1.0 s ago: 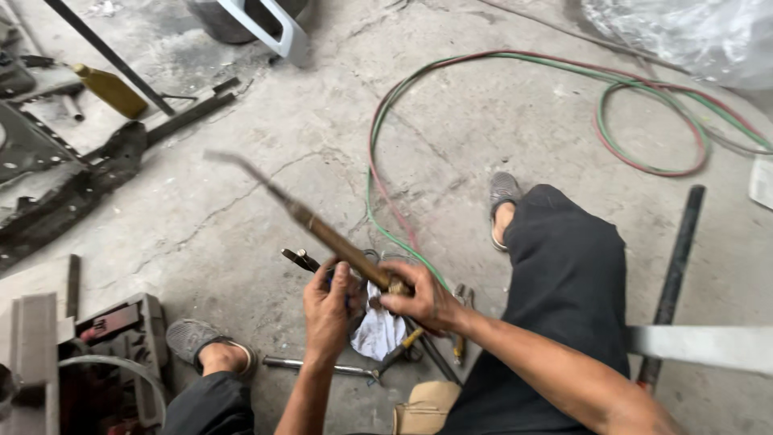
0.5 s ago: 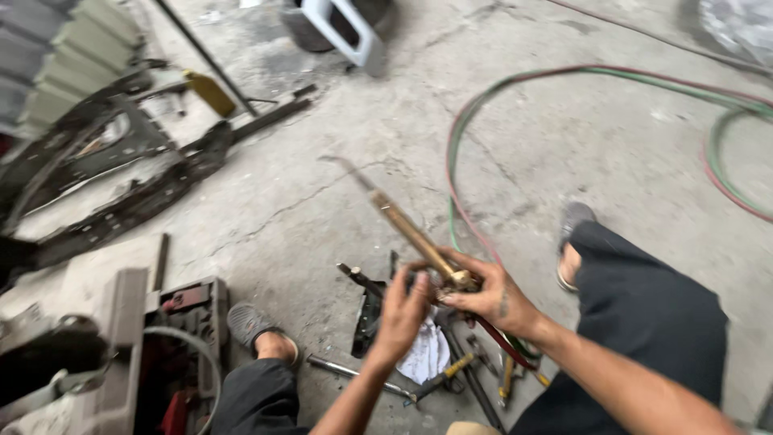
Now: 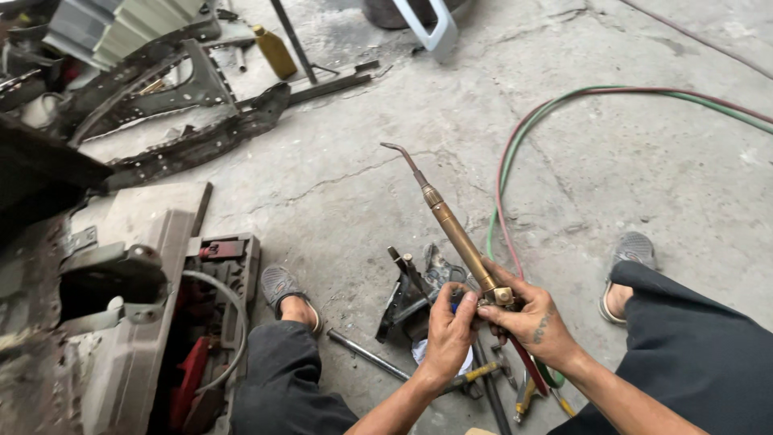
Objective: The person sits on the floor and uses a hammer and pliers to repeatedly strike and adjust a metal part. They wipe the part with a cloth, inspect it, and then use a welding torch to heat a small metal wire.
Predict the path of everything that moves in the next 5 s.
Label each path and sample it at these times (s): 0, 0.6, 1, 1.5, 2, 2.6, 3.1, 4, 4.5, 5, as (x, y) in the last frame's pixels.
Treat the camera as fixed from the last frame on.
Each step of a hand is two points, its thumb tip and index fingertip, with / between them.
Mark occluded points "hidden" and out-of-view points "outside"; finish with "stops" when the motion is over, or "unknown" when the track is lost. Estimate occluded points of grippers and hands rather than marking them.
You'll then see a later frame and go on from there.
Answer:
brass welding torch with hoses: (459, 239) (446, 266) (440, 271) (440, 272) (447, 288) (515, 279) (618, 330) (614, 365) (548, 307) (527, 306)
blue lighter: (457, 301) (316, 247) (321, 244) (323, 241) (305, 241) (416, 345) (379, 394) stops
coiled thin metal wire: hidden hidden hidden hidden hidden (481, 295) (481, 295) (478, 316) (364, 380) (305, 386)
left hand: (471, 294)/(473, 296) (310, 231)/(316, 219) (312, 233)/(315, 222) (308, 228)/(318, 220) (287, 227)/(319, 236) (427, 358)/(427, 335) (447, 384)/(446, 380) (519, 324)/(518, 319) (354, 404)/(361, 381) (312, 394)/(307, 367)
right hand: (483, 312)/(483, 260) (496, 336)/(480, 283) (491, 336)/(473, 283) (494, 338)/(478, 291) (507, 346)/(487, 302) (526, 324)/(520, 296) (642, 351)/(611, 332) (626, 366)/(594, 361) (562, 337)/(550, 319) (543, 360)/(538, 308)

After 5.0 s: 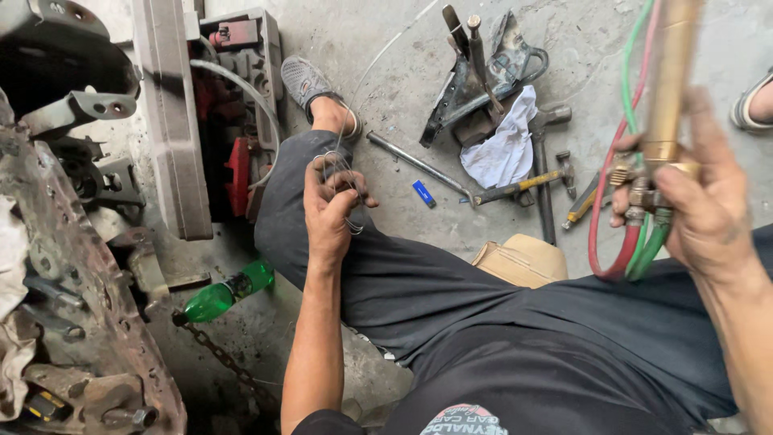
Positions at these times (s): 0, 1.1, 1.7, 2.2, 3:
brass welding torch with hoses: (668, 91) (509, 162) stops
coiled thin metal wire: (342, 187) (373, 171) (370, 195) (360, 183) (359, 188)
left hand: (351, 195)/(343, 167) (376, 178)/(377, 161) (423, 178)/(427, 150) (413, 176)/(423, 149) (408, 180)/(415, 146)
right hand: (665, 171)/(684, 95) (518, 226)/(521, 189) (511, 209)/(510, 176) (516, 208)/(512, 176) (510, 220)/(508, 176)

